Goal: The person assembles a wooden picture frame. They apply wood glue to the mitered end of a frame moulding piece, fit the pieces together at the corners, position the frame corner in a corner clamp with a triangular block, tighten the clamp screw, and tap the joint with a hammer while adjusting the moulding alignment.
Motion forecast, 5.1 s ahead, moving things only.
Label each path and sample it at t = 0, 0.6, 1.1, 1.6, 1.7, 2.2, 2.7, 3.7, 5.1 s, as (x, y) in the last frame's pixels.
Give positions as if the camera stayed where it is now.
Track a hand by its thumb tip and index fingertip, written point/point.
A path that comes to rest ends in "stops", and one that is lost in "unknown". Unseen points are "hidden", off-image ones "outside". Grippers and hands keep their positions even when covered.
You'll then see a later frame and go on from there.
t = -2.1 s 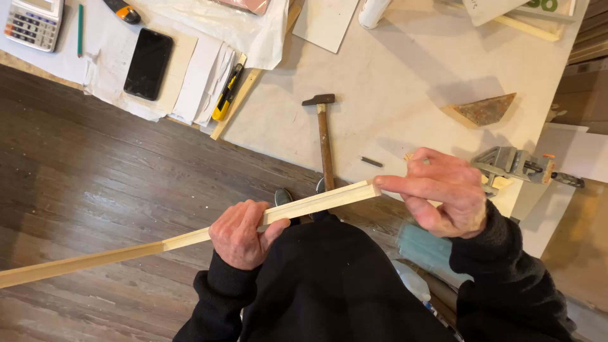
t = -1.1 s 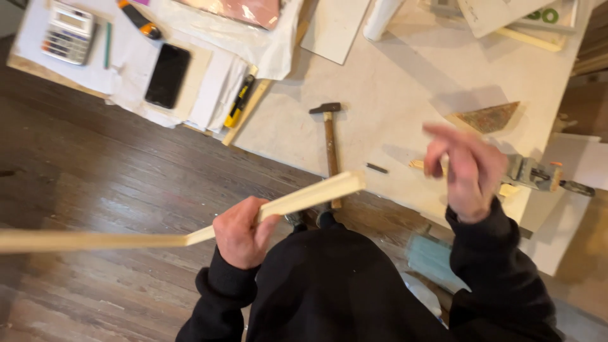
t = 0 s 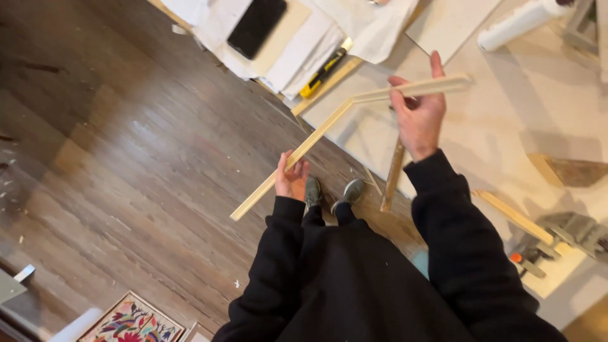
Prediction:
L-shaped wooden frame half: (340, 111) (371, 110) (378, 120) stops
left hand: (281, 157)/(292, 153) (363, 115)/(349, 94) (359, 117)/(355, 105) stops
right hand: (395, 91)/(438, 55) (370, 94)/(407, 54) (446, 94)/(437, 66) (443, 85)/(414, 70) (446, 81)/(411, 68) (439, 80)/(404, 66) (431, 79)/(400, 62) (425, 101)/(404, 83) (424, 80)/(394, 68)

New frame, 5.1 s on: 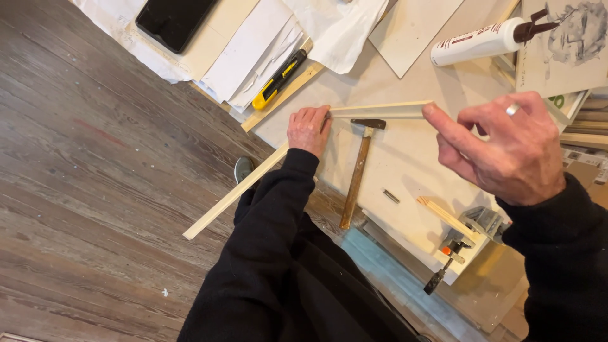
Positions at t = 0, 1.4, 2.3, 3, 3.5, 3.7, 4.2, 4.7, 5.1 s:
L-shaped wooden frame half: (338, 112) (337, 113) outside outside (559, 140) stops
L-shaped wooden frame half: (282, 97) (282, 97) (282, 97) (282, 97) (282, 97) (282, 97) (374, 76) (228, 146) (259, 271)
white glue bottle with brown nozzle: (479, 43) (479, 43) (479, 43) (479, 43) (479, 43) (479, 43) (524, 42) (513, 48) (584, 149)
left hand: (330, 119)/(327, 107) (321, 120)/(318, 106) (530, 155)/(549, 151) (514, 143)/(535, 132) (371, 114)/(366, 95) (351, 79)/(352, 51) (345, 95)/(345, 81) (264, 155)/(275, 143) (348, 219)/(326, 221)
right hand: (450, 132)/(426, 113) (387, 109)/(439, 32) (605, 320)/outside (528, 256)/(548, 253) (552, 105)/(506, 97) (535, 60)/(489, 38) (554, 53)/(486, 29) (551, 58)/(485, 35) outside/(607, 124)

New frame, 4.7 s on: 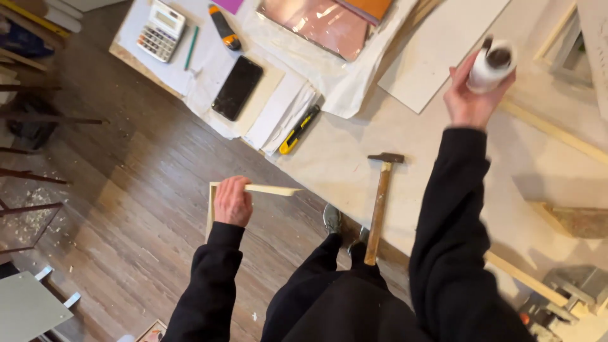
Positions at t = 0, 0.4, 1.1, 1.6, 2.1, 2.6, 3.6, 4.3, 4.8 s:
L-shaped wooden frame half: (215, 185) (201, 245) (219, 286) (214, 282) (213, 282) (213, 280) (244, 268) (323, 241) (326, 241)
white glue bottle with brown nozzle: (490, 68) (543, 159) outside (599, 248) (598, 256) (595, 255) (525, 262) (337, 229) (336, 216)
left hand: (244, 190)/(247, 182) (286, 233)/(268, 233) (327, 280)/(301, 278) (328, 285)/(298, 279) (327, 284)/(298, 277) (326, 282)/(296, 277) (355, 254)/(332, 254) (407, 247)/(411, 228) (410, 252)/(415, 233)
right hand: (519, 70)/(453, 66) (570, 155)/(546, 127) outside outside/(570, 221) outside/(572, 210) outside/(553, 226) outside/(567, 196) (370, 237)/(346, 147) (369, 214)/(349, 144)

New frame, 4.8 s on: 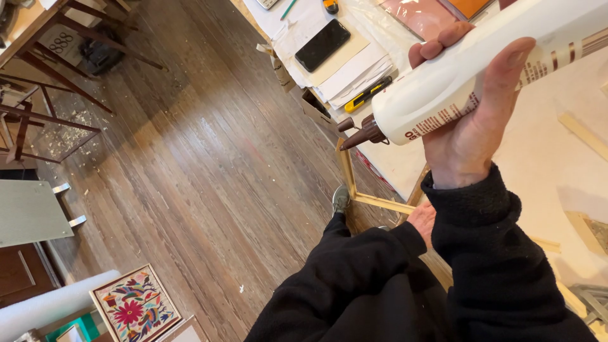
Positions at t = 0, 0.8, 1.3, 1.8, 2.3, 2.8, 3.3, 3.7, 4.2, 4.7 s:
L-shaped wooden frame half: (361, 198) (360, 196) (363, 195) (281, 185) (284, 166) (296, 155) (315, 174) (321, 190) (318, 196) (318, 196)
white glue bottle with brown nozzle: (480, 69) (488, 70) (518, 48) outside outside (607, 60) stops
left hand: (446, 225)/(456, 208) (439, 230)/(440, 223) (445, 230)/(442, 224) (368, 185)/(349, 186) (362, 167)/(346, 166) (377, 160)/(360, 156) (401, 185)/(378, 175) (410, 199)/(385, 189) stops
right hand: (516, 72)/(498, 20) (529, 68)/(479, 35) (569, 38)/(519, 12) unknown

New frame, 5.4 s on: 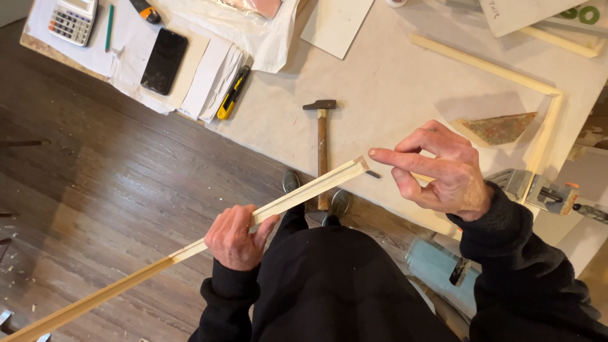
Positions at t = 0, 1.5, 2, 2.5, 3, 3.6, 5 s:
L-shaped wooden frame half: (176, 256) (183, 242) (258, 162) (261, 164) (248, 152) (250, 135) (210, 147)
left hand: (278, 214)/(254, 213) (298, 186)/(274, 196) (324, 108)/(318, 93) (309, 101)/(302, 90) (309, 99)/(303, 90) (300, 152)/(291, 140) (226, 187)/(204, 168)
right hand: (398, 167)/(375, 158) (351, 173)/(350, 140) (385, 162)/(407, 128) (257, 178)/(265, 122) (236, 174)/(224, 121) (244, 176)/(228, 125) (233, 185)/(204, 179)

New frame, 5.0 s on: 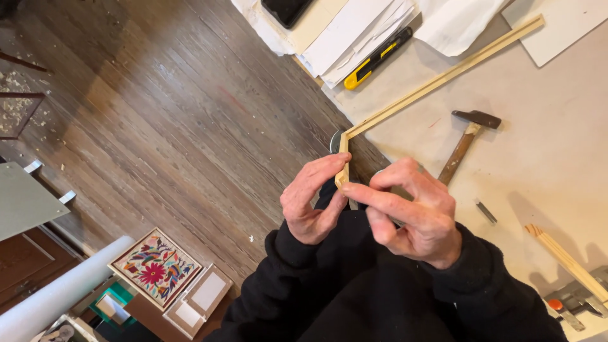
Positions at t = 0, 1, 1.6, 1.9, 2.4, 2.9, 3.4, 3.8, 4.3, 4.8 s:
L-shaped wooden frame half: (351, 133) (349, 136) (349, 137) (349, 134) (351, 134) (358, 134) (350, 130) (343, 126) (317, 113) (363, 169)
left hand: (347, 187)/(339, 160) (345, 184)/(339, 160) (346, 183)/(338, 159) (346, 184)/(337, 160) (346, 186)/(340, 160) (351, 182)/(344, 159) (331, 156)/(325, 129) (339, 133)/(334, 115) (312, 117)/(310, 106) (358, 168)/(365, 145)
right hand: (375, 201)/(352, 187) (369, 191)/(349, 174) (372, 188)/(353, 170) (364, 192)/(343, 176) (373, 196)/(352, 183) (381, 203)/(359, 188) (433, 269)/(418, 259) (423, 241)/(434, 225) (418, 247)/(429, 232) (420, 252)/(428, 238)

